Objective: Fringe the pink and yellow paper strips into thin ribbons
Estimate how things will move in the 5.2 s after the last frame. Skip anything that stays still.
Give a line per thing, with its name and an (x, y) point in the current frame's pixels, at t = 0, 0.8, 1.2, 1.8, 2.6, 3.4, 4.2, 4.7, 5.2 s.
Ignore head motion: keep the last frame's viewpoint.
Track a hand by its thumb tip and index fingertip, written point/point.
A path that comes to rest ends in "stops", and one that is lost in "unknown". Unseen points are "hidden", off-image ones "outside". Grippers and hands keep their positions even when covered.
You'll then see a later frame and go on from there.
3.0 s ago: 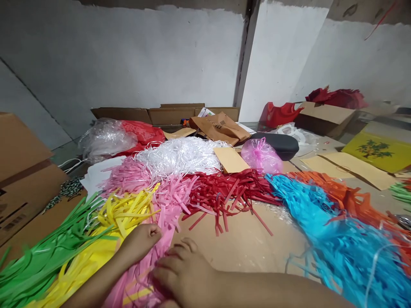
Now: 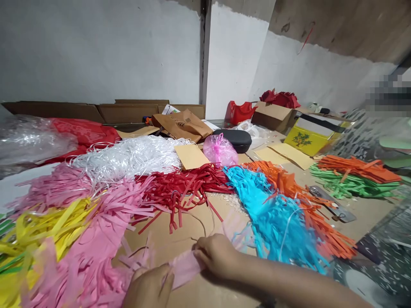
pink fringed paper strip: (185, 266) (189, 261) (188, 257) (183, 262) (181, 261) (183, 259) (187, 256) (191, 257) (184, 255)
left hand: (168, 268)/(170, 287) (169, 262)/(178, 261) (181, 276)/(177, 269) (165, 273)/(175, 275) (165, 256)/(162, 275) (175, 261)/(179, 266) (172, 257)/(174, 262) (179, 259)/(184, 268) (176, 256)/(181, 263)
right hand: (198, 254)/(195, 255) (199, 245)/(200, 238) (199, 257)/(199, 256) (190, 271)/(190, 263) (197, 251)/(202, 254) (189, 258)/(188, 253) (201, 248)/(203, 245) (199, 254)/(202, 249) (190, 251)/(195, 250)

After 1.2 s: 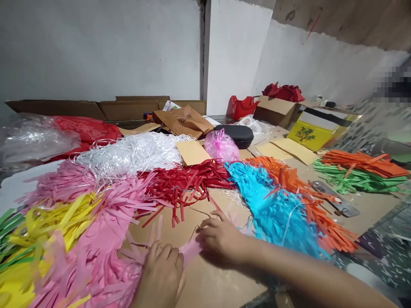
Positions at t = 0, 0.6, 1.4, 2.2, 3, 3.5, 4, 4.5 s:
left hand: (183, 268)/(180, 261) (168, 265)/(177, 267) (168, 249)/(165, 267) (178, 254)/(182, 259) (174, 250)/(177, 254) (181, 252)/(186, 260) (179, 249)/(184, 255) (172, 261)/(181, 264)
right hand: (201, 250)/(201, 249) (192, 263)/(192, 255) (199, 245)/(203, 247) (191, 251)/(190, 246) (203, 242)/(205, 239) (201, 247)/(204, 242) (192, 244)/(197, 243) (203, 249)/(202, 247)

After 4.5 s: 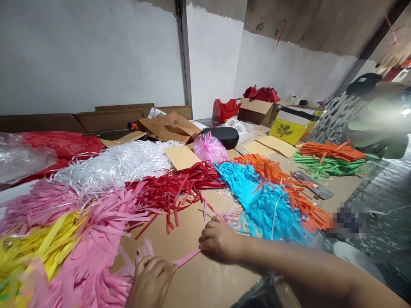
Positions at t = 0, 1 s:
left hand: (169, 268)/(179, 270) (174, 261)/(185, 260)

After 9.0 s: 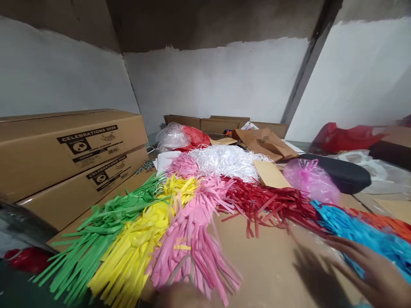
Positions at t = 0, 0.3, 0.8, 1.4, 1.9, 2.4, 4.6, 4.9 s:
yellow fringed paper strip: hidden hidden (155, 219) (161, 215) (157, 193) (157, 205) (271, 270) (270, 269)
left hand: (193, 256)/(195, 259) (156, 228)/(160, 231) (157, 226)/(160, 230) (156, 213)/(164, 202) (170, 152)/(164, 149) (167, 193)/(162, 174) (248, 258)/(247, 270) (250, 253)/(246, 268)
right hand: (326, 255)/(320, 243) (223, 258)/(216, 252) (175, 241)/(181, 229) (164, 223)/(161, 210) (156, 240)/(167, 222) (159, 239)/(167, 222) (300, 278)/(303, 290) (296, 274)/(292, 277)

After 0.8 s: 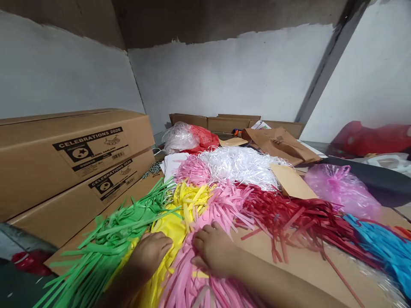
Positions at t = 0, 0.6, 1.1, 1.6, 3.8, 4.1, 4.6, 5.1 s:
yellow fringed paper strip: (166, 233) (173, 230) (168, 206) (168, 218) (311, 306) (308, 305) (306, 303) (314, 302)
left hand: (169, 242)/(172, 245) (168, 228)/(175, 213) (182, 157)/(175, 153) (178, 204)/(172, 181) (279, 288)/(278, 302) (281, 281)/(277, 299) (280, 282)/(276, 296) outside
right hand: (190, 265)/(196, 247) (178, 241)/(173, 224) (168, 260)/(179, 235) (171, 260)/(179, 236) outside outside (334, 305)/(331, 305) outside

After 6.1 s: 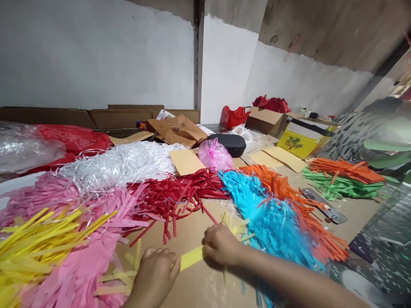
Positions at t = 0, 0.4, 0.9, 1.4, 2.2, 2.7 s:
left hand: (176, 255)/(175, 270) (176, 264)/(181, 265) (176, 259)/(182, 261) (173, 253)/(172, 265) (180, 253)/(181, 257) (173, 255)/(174, 259)
right hand: (205, 249)/(210, 251) (205, 259)/(203, 253) (197, 256)/(198, 251) (204, 248)/(209, 247) (193, 253)/(195, 251) (202, 245)/(205, 242)

